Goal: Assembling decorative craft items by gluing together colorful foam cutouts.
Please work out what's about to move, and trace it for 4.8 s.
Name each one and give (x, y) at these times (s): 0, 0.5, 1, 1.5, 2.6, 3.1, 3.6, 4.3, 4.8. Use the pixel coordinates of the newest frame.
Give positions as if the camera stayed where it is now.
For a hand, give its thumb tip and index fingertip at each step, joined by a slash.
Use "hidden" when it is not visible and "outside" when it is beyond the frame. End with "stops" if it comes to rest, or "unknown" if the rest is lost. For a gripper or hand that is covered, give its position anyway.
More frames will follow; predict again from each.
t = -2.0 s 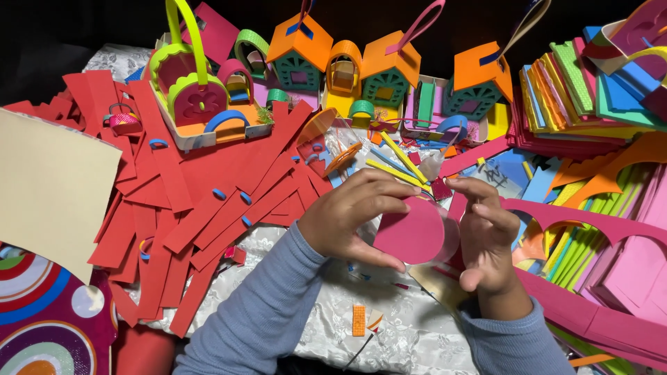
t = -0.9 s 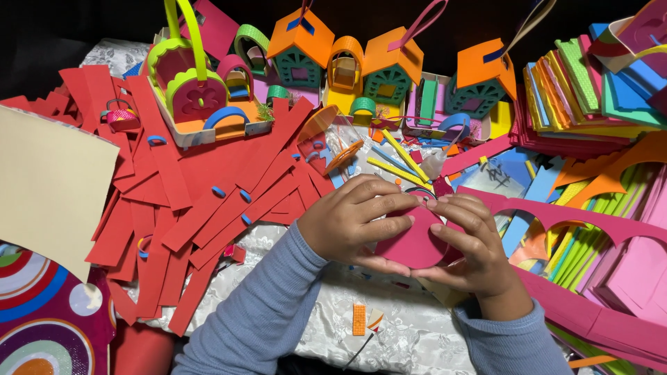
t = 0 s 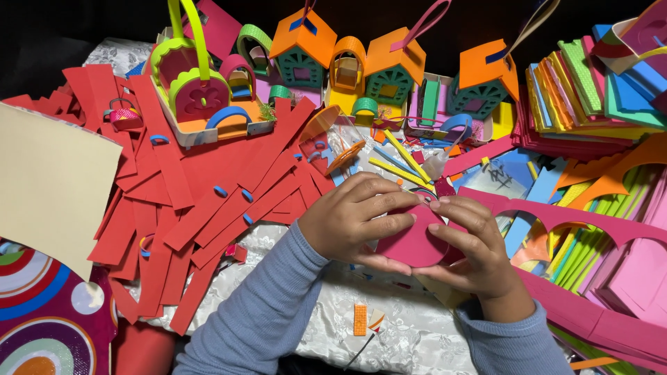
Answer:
pink foam arch with clear plastic wall: (415, 237) (415, 238) (427, 236) (428, 244) (422, 255) (419, 246) (415, 246) (416, 242) (418, 241)
left hand: (415, 272)/(417, 222) (412, 271)/(424, 217) (412, 275)/(421, 198) (412, 281)/(424, 217) (407, 283)/(427, 218) (410, 222)/(421, 209) (409, 213)/(423, 210) (415, 217)/(424, 208) (414, 212)/(423, 204)
right hand: (409, 270)/(428, 228) (410, 269)/(418, 226) (425, 277)/(442, 229) (425, 284)/(445, 242) (419, 279)/(437, 254) (410, 266)/(426, 251) (408, 269)/(425, 249) (410, 273)/(426, 239) (414, 276)/(429, 235)

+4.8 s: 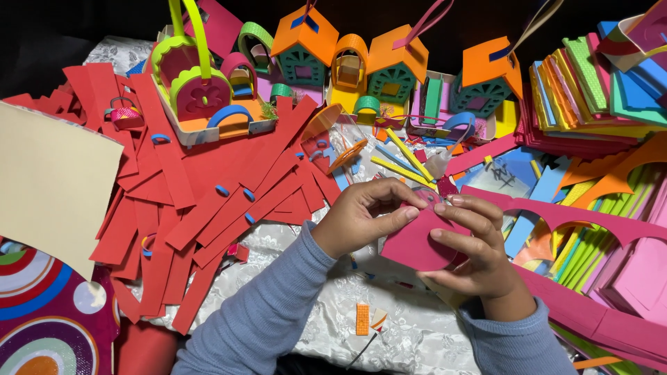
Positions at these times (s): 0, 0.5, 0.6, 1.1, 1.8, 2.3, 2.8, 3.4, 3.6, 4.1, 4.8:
pink foam arch with clear plastic wall: (420, 240) (423, 236) (425, 236) (432, 235) (426, 242) (425, 242) (423, 239) (424, 242) (423, 239) (420, 231) (428, 226)
left hand: (417, 211)/(426, 203) (413, 202)/(426, 196) (407, 213)/(424, 199) (419, 277)/(439, 198) (416, 285)/(438, 205) (415, 286)/(437, 204) (411, 283)/(430, 193) (411, 285)/(430, 195) (412, 285)/(428, 195) (411, 278)/(419, 188) (417, 271)/(422, 187)
right hand: (417, 275)/(432, 234) (419, 274)/(431, 229) (421, 275)/(435, 229) (430, 276)/(444, 227) (446, 282)/(479, 219) (448, 276)/(467, 218) (448, 277)/(465, 216) (449, 281)/(469, 217) (448, 280)/(471, 216) (447, 282)/(476, 201) (428, 263)/(475, 193)

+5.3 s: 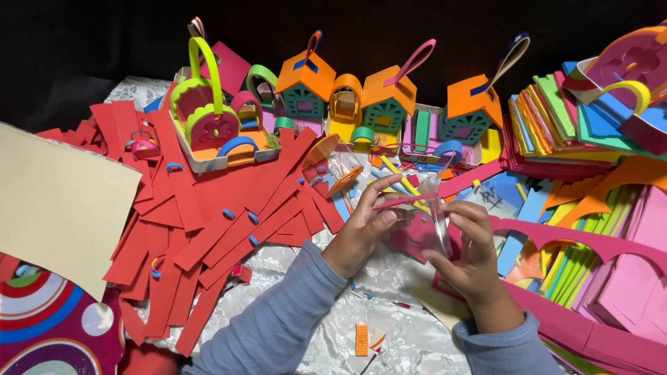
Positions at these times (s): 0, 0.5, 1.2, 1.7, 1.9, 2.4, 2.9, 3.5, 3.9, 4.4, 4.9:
pink foam arch with clear plastic wall: (406, 204) (409, 218) (400, 227) (402, 223) (396, 219) (392, 212) (390, 210) (389, 217) (387, 214) (394, 223) (380, 221)
pink foam cutout with curved slits: (417, 235) (417, 235) (417, 235) (417, 235) (417, 235) (417, 235) (414, 238) (449, 226) (469, 231) (455, 248) (462, 233)
left hand: (392, 213)/(398, 175) (400, 229)/(398, 170) (414, 266)/(416, 196) (411, 256)/(405, 180) (408, 249)/(386, 164) (393, 218)/(373, 158) (392, 213)/(364, 157) (368, 213)/(361, 155) (402, 232)/(368, 162) (419, 258)/(389, 171) (410, 254)/(394, 179)
right hand: (423, 256)/(453, 215) (443, 216)/(437, 192) (438, 217)/(426, 205) (465, 214)/(440, 198) (470, 217)/(444, 193) (446, 226)/(454, 192) (409, 239)/(424, 213) (465, 208)/(467, 198) (478, 200)/(475, 191) (451, 219)/(440, 203) (466, 207)/(461, 192)

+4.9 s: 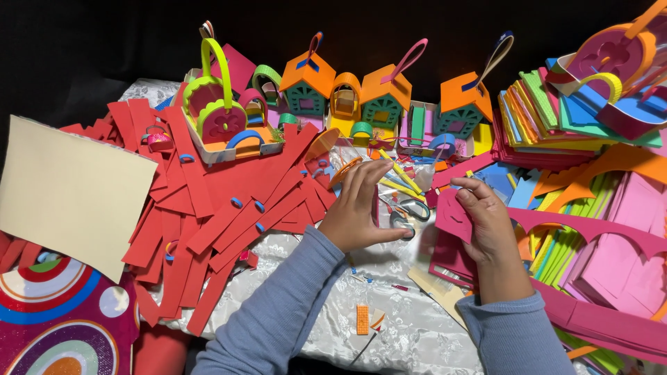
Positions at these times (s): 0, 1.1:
pink foam cutout with curved slits: (454, 214) (429, 206)
left hand: (407, 236)/(391, 165) (413, 217)/(409, 214)
right hand: (460, 193)/(455, 180) (435, 212)/(444, 214)

